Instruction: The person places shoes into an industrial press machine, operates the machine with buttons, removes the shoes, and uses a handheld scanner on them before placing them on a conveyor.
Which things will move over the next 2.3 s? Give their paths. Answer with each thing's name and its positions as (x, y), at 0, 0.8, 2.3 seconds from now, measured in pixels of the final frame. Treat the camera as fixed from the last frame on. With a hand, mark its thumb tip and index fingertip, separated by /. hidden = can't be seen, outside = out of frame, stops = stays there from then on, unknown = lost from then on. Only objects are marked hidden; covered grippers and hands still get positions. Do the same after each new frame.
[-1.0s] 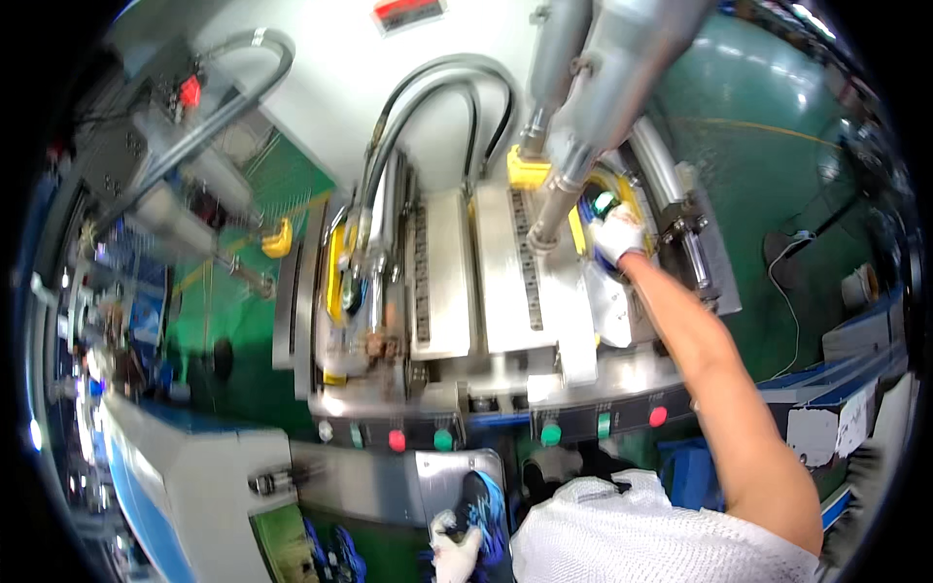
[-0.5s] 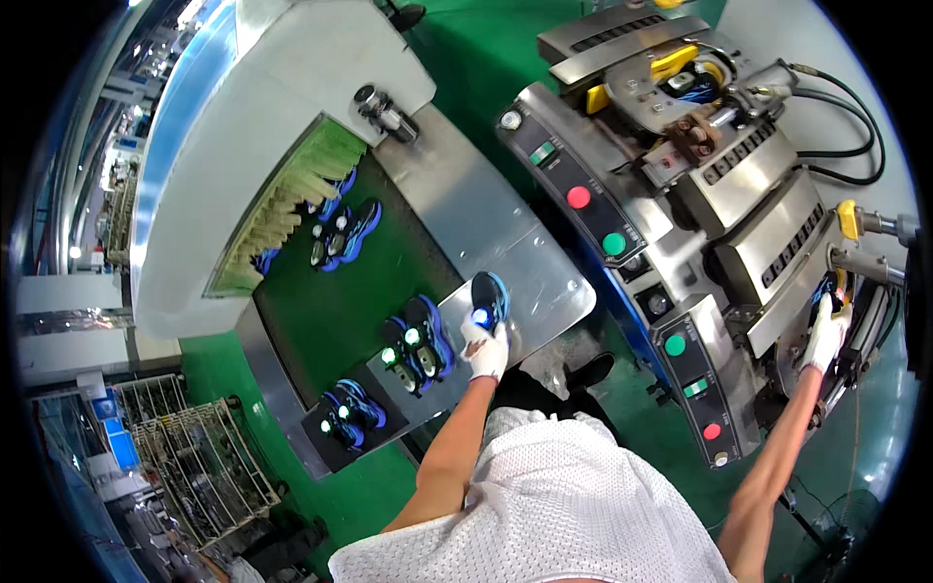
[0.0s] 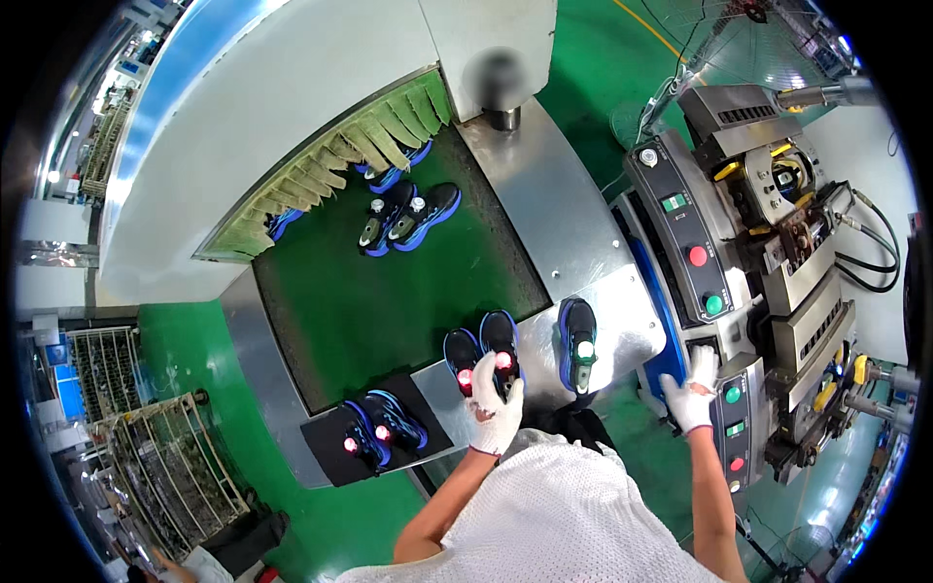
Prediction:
black and blue sneaker: (577, 345) (671, 422) (393, 189)
black and blue sneaker: (753, 393) (620, 417) (408, 230)
left hand: (523, 382)/(497, 356) (628, 432)/(644, 392) (495, 260)/(486, 249)
right hand: (661, 380)/(696, 347) (657, 452)/(657, 449) (637, 480)/(650, 469)

